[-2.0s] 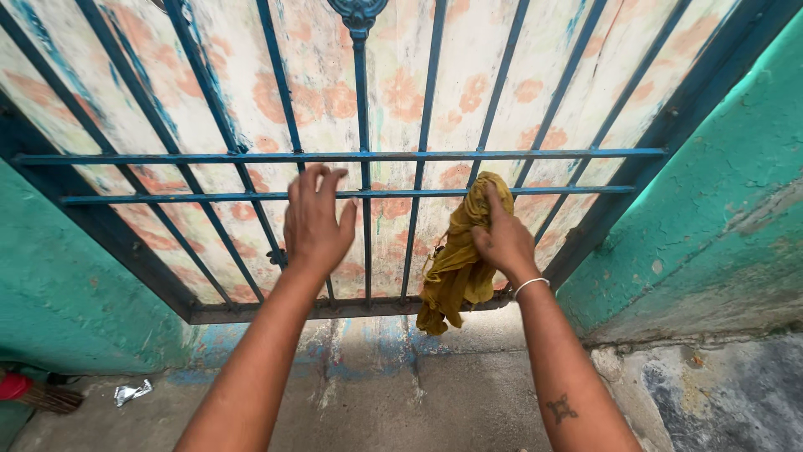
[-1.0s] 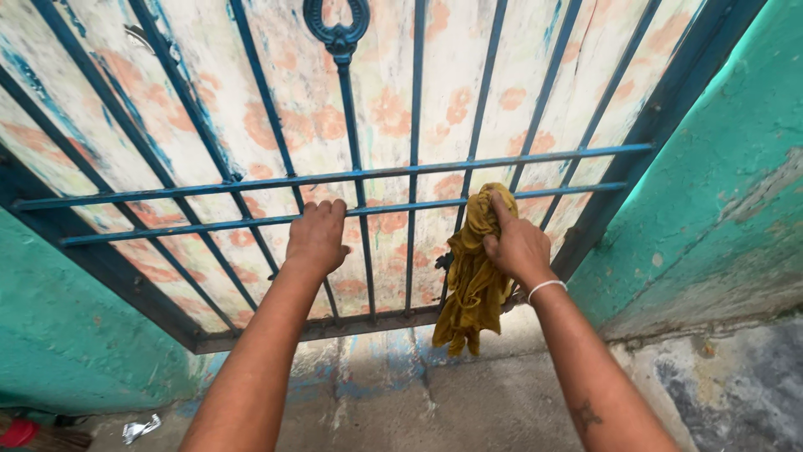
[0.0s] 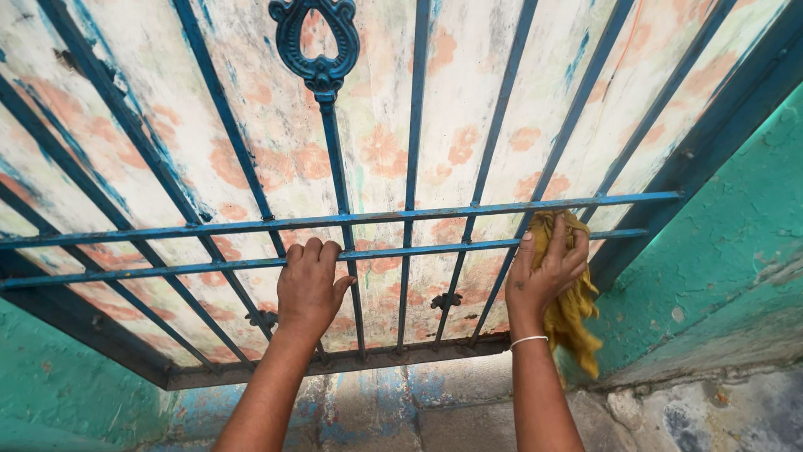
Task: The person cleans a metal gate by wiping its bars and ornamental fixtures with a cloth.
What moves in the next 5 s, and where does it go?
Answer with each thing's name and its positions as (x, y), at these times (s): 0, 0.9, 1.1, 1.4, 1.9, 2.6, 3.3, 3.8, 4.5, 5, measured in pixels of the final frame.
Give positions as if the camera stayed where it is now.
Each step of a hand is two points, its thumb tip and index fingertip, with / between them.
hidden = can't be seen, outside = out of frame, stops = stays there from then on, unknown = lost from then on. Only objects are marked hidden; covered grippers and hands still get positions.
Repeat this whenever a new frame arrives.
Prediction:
mustard yellow cloth: (568, 289) (502, 313) (504, 295) (553, 300) (552, 288) (571, 287) (594, 281) (552, 286) (508, 289) (503, 313)
right hand: (528, 237)/(558, 219) (553, 238)/(569, 223) (530, 247)/(537, 235) (616, 230)/(624, 220) (609, 238)/(622, 225) (654, 259)/(643, 238) (674, 261)/(665, 238) (585, 239)/(601, 219) (519, 256)/(535, 232) (531, 259)/(536, 234)

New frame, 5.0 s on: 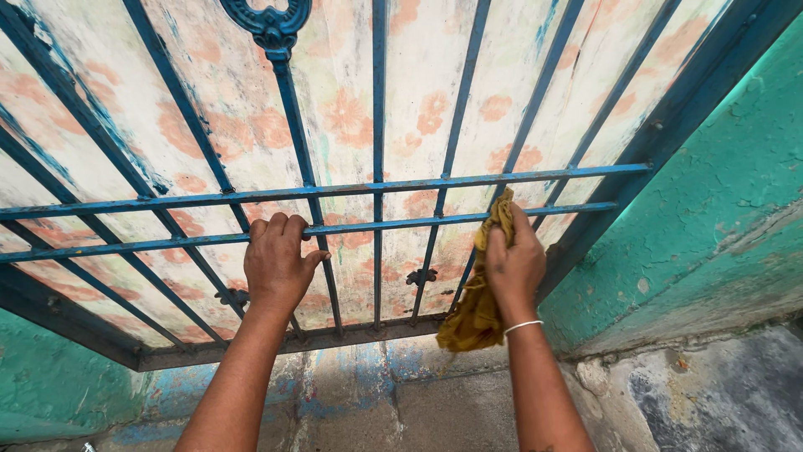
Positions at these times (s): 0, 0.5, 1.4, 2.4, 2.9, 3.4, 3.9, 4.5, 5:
mustard yellow cloth: (481, 286) (492, 277) (479, 269) (437, 269) (441, 282) (481, 287) (507, 272) (536, 261) (527, 253)
right hand: (508, 232)/(513, 208) (514, 231)/(523, 207) (523, 233)/(526, 222) (457, 244)/(467, 219) (466, 243)/(474, 218) (527, 235)/(537, 208) (576, 215)/(606, 206) (580, 204)/(585, 199) (577, 203)/(598, 202)

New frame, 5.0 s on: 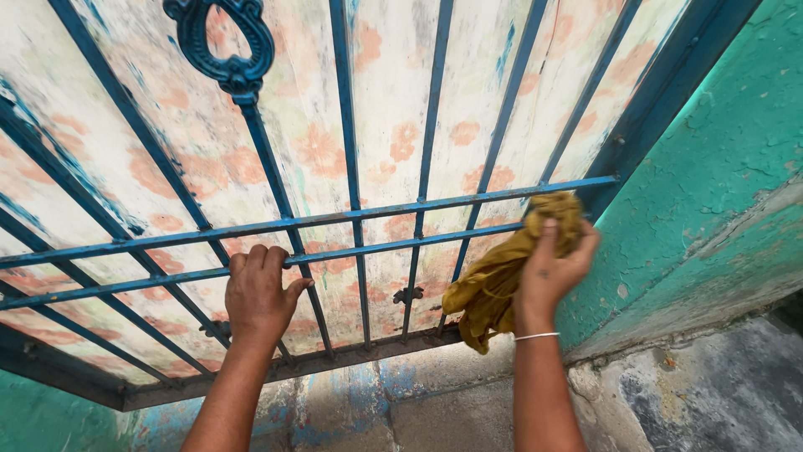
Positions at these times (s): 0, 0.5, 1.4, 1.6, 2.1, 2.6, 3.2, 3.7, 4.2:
mustard yellow cloth: (506, 270) (555, 246) (544, 252) (540, 255) (547, 260) (546, 260) (503, 262) (471, 261) (466, 236)
right hand: (550, 220)/(570, 218) (596, 170)/(616, 167) (599, 175)/(599, 171) (590, 180)/(595, 177) (593, 186)/(595, 182) (593, 184)/(598, 176) (545, 192)/(559, 189) (498, 203)/(509, 194) (477, 230)/(477, 201)

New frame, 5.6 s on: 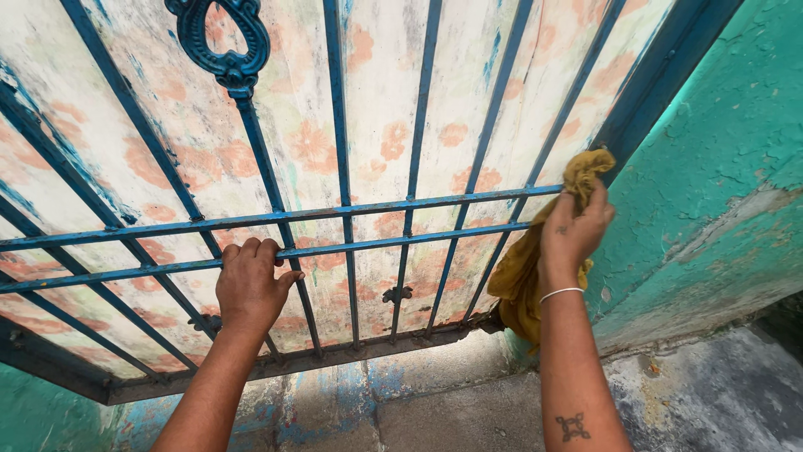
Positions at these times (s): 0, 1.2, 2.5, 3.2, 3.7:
mustard yellow cloth: (533, 251) (495, 259) (490, 258) (501, 257) (523, 258)
right hand: (570, 187)/(595, 172) (517, 205)/(536, 188) (525, 206)/(542, 188) (533, 205)/(541, 186) (582, 197)/(587, 177)

